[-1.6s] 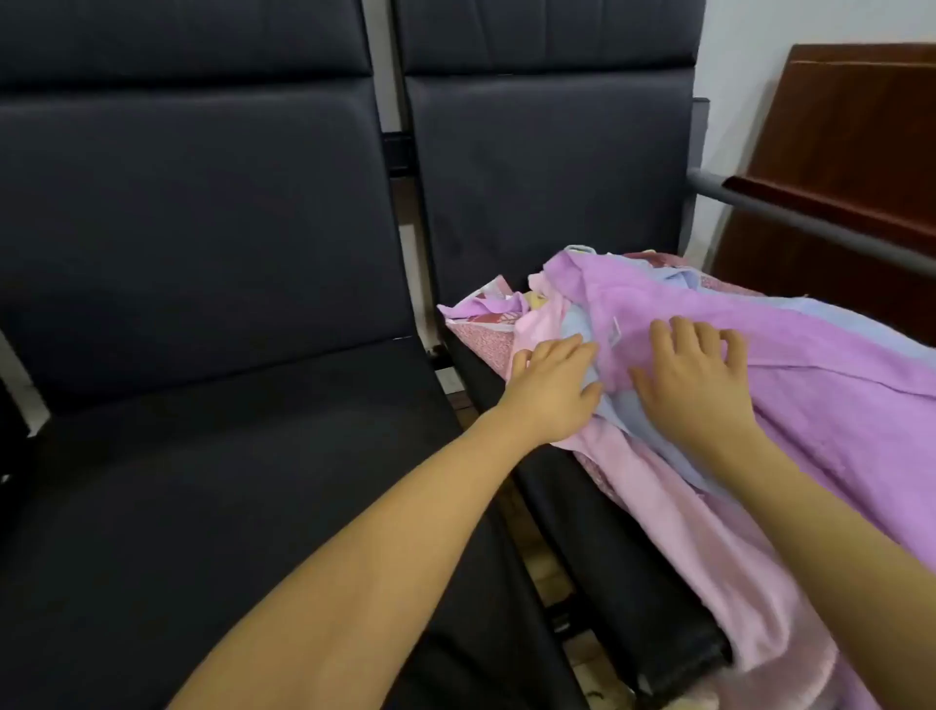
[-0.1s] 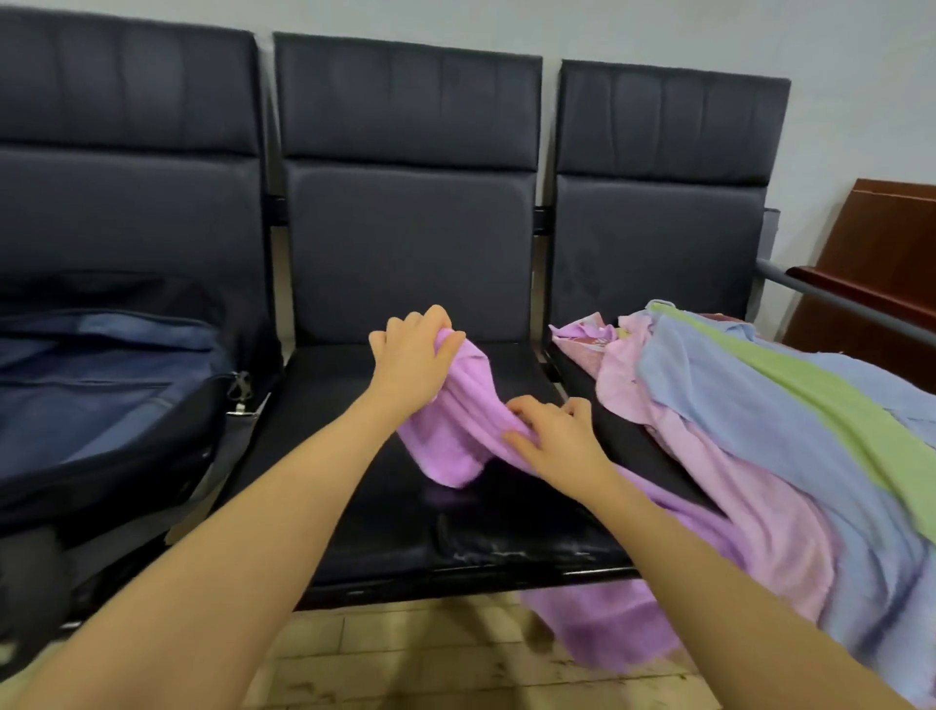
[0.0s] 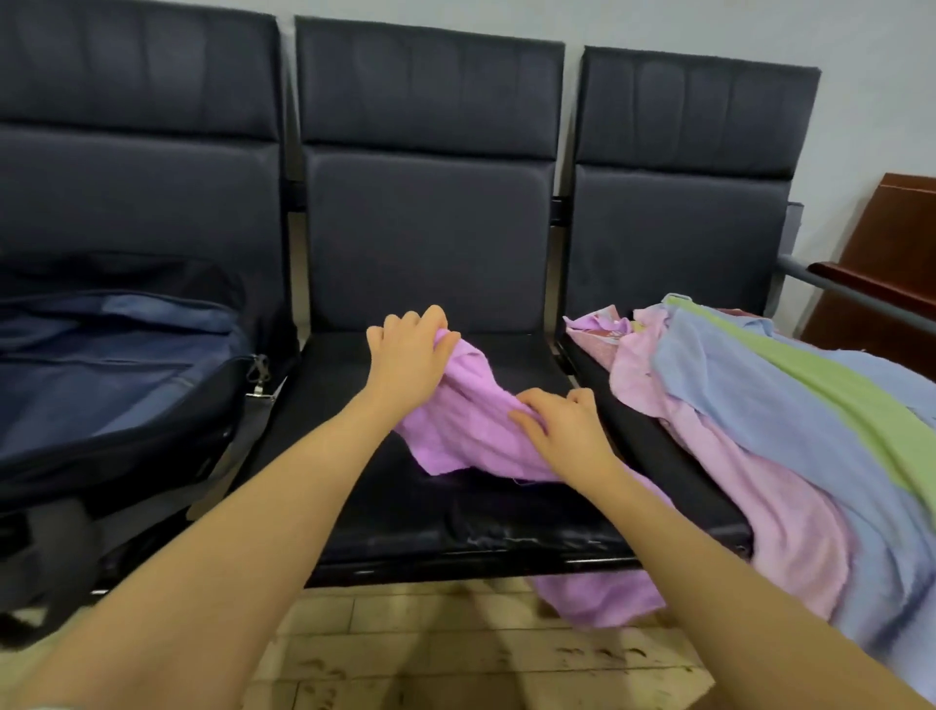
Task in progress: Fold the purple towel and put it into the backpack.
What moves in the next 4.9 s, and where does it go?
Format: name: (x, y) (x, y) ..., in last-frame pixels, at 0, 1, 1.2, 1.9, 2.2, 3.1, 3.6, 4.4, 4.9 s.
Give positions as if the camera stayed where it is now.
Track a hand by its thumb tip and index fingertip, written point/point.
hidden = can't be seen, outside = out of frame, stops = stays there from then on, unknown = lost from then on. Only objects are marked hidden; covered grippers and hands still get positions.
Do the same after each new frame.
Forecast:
purple towel: (497, 432) (448, 406) (468, 417) (445, 438) (458, 441) (478, 417) (512, 345) (442, 446) (448, 444)
left hand: (447, 322)/(437, 331) (404, 326)/(399, 310) (450, 388)/(449, 372) (427, 449)/(424, 451) (445, 448)/(439, 447) (458, 388)/(456, 400) (434, 199)/(450, 210) (376, 375)/(383, 374) (378, 416)/(400, 420)
right hand: (515, 404)/(517, 409) (439, 339)/(430, 323) (486, 397)/(474, 397) (458, 436)/(455, 441) (470, 440)/(482, 441) (520, 403)/(519, 367) (540, 213)/(528, 218) (449, 447)/(440, 428) (429, 457)/(447, 438)

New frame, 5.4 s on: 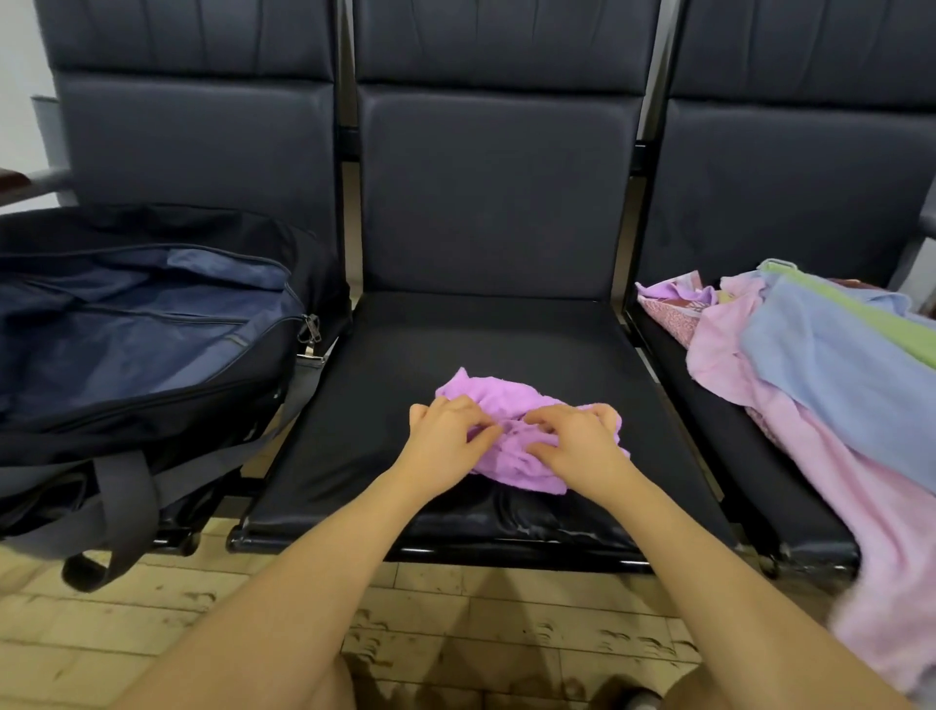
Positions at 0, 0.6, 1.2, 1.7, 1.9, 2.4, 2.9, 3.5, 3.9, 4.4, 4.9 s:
purple towel: (512, 432) (516, 436) (514, 433) (516, 298) (521, 248) (518, 211) (511, 267) (505, 308) (485, 291) (484, 311) (488, 328)
left hand: (497, 418)/(493, 433) (492, 465)/(486, 476) (409, 383)/(422, 373) (388, 72)/(408, 57) outside (334, 2)/outside (331, 78)/(351, 16) (315, 107)/(327, 113) (296, 71)/(296, 89) (265, 42)/(271, 77) (350, 166)/(355, 182)
right hand: (526, 423)/(513, 424) (518, 437)/(520, 452) (545, 366)/(549, 383) (667, 57)/(669, 85) outside (744, 57)/outside (762, 102)/(774, 40) (723, 111)/(705, 112) (739, 92)/(713, 83) (772, 59)/(743, 82) (663, 161)/(645, 184)

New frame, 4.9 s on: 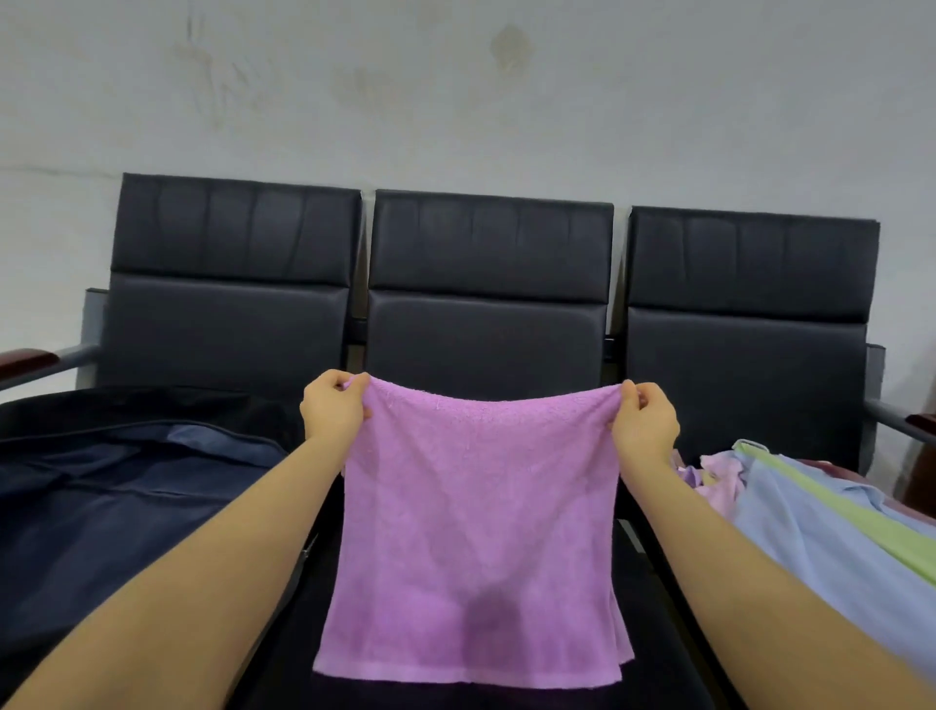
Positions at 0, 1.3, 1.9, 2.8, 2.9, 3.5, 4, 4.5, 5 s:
purple towel: (480, 534) (473, 573) (484, 563) (478, 617) (475, 617) (449, 616) (499, 623) (510, 624) (497, 612)
left hand: (358, 378)/(361, 390) (351, 503)/(349, 515) (433, 476)/(417, 461) (378, 585)/(390, 538) (377, 586)/(395, 542) (403, 566)/(412, 527) (560, 567)/(546, 534) (490, 605)/(479, 571) (475, 593)/(465, 558)
right hand: (631, 383)/(618, 399) (603, 515)/(592, 527) (565, 512)/(575, 494) (522, 604)/(514, 572) (508, 606)/(503, 579) (449, 620)/(450, 584) (585, 588)/(579, 572) (536, 573)/(559, 556) (535, 558)/(531, 532)

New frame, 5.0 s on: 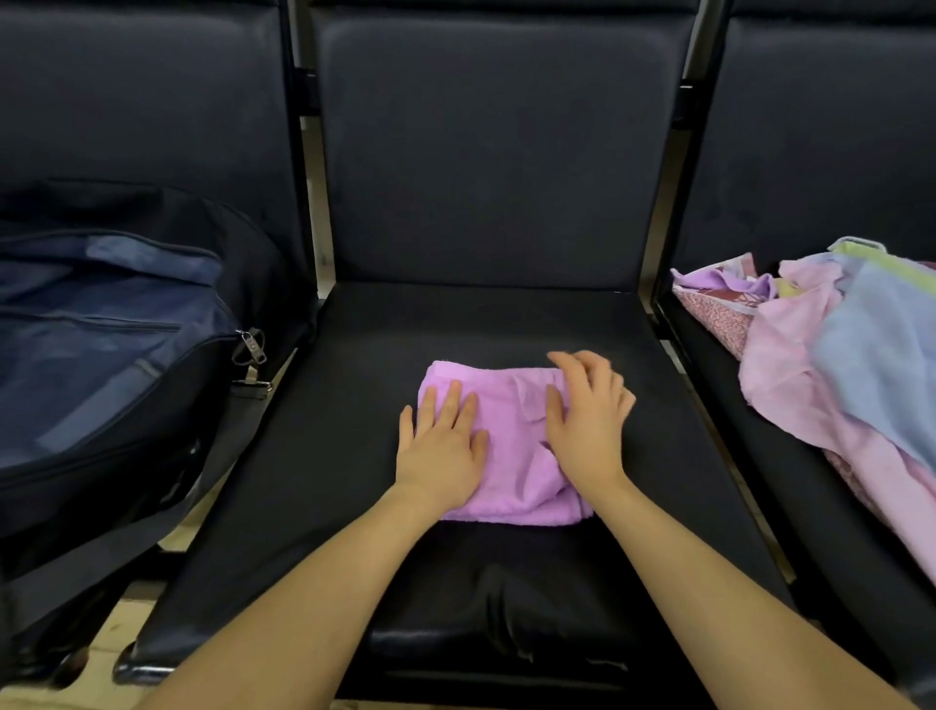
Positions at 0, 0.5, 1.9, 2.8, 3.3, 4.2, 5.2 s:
purple towel: (505, 444) (505, 437) (492, 422) (498, 407) (469, 409) (87, 290) (95, 291)
left hand: (479, 425)/(468, 387) (477, 419)/(465, 378) (439, 484)/(439, 473) (444, 363)/(424, 348) (402, 410)/(391, 387) outside (61, 299)/(71, 275)
right hand: (554, 388)/(551, 358) (545, 402)/(553, 364) (501, 475)/(508, 471) (536, 391)/(581, 399) (507, 394)/(538, 397) (83, 250)/(114, 224) (107, 315)/(127, 308)

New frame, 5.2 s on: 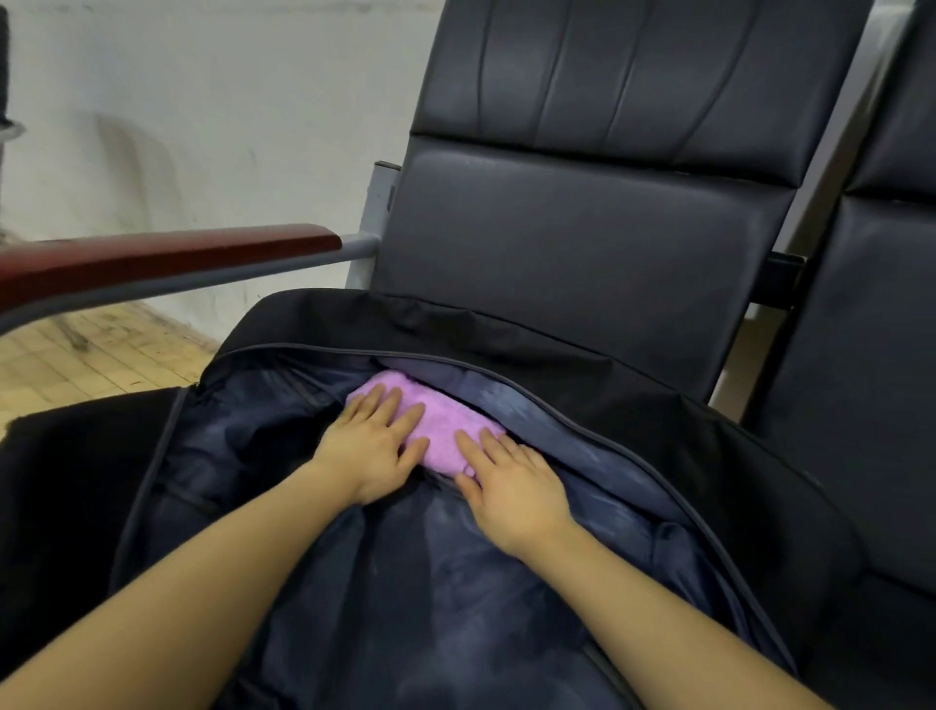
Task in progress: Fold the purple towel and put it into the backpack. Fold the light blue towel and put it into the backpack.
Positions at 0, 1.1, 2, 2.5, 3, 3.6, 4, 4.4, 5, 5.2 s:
purple towel: (436, 425) (456, 447) stops
left hand: (427, 441)/(419, 398) outside unknown
right hand: (459, 473)/(461, 456) outside unknown

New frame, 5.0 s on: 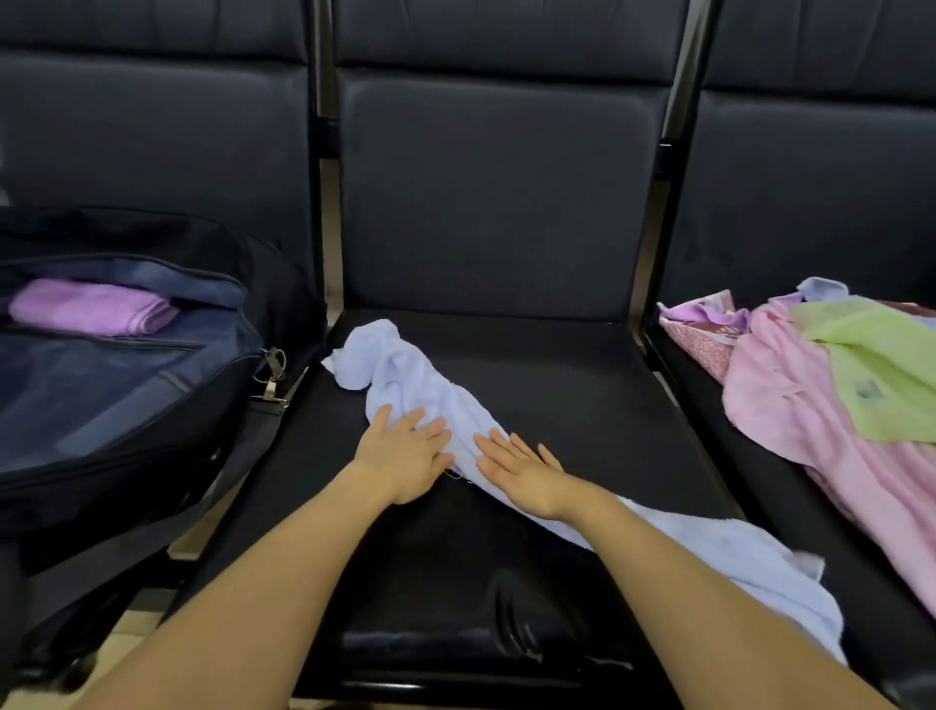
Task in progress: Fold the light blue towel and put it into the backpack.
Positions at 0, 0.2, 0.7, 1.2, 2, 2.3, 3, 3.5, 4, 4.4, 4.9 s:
light blue towel: (490, 461) (492, 465) (495, 461) (501, 467) (495, 477) (505, 480) (458, 473) (478, 465) (471, 476) (467, 484) (488, 486)
left hand: (451, 449)/(451, 424) (443, 438)/(429, 447) (438, 433)/(445, 438) (374, 432)/(387, 418) (388, 439)/(381, 429) (360, 433)/(378, 406) (429, 358)/(432, 355) (440, 356)/(427, 379) (470, 512)/(470, 527) (447, 498)/(428, 470) (485, 487)/(470, 495)
right hand: (482, 459)/(473, 435) (492, 413)/(488, 400) (512, 412)/(516, 424) (536, 387)/(528, 391) (513, 452)/(531, 458) (525, 397)/(527, 413) (459, 366)/(459, 383) (520, 366)/(513, 394) (494, 462)/(512, 491) (518, 477)/(504, 478) (555, 502)/(536, 507)

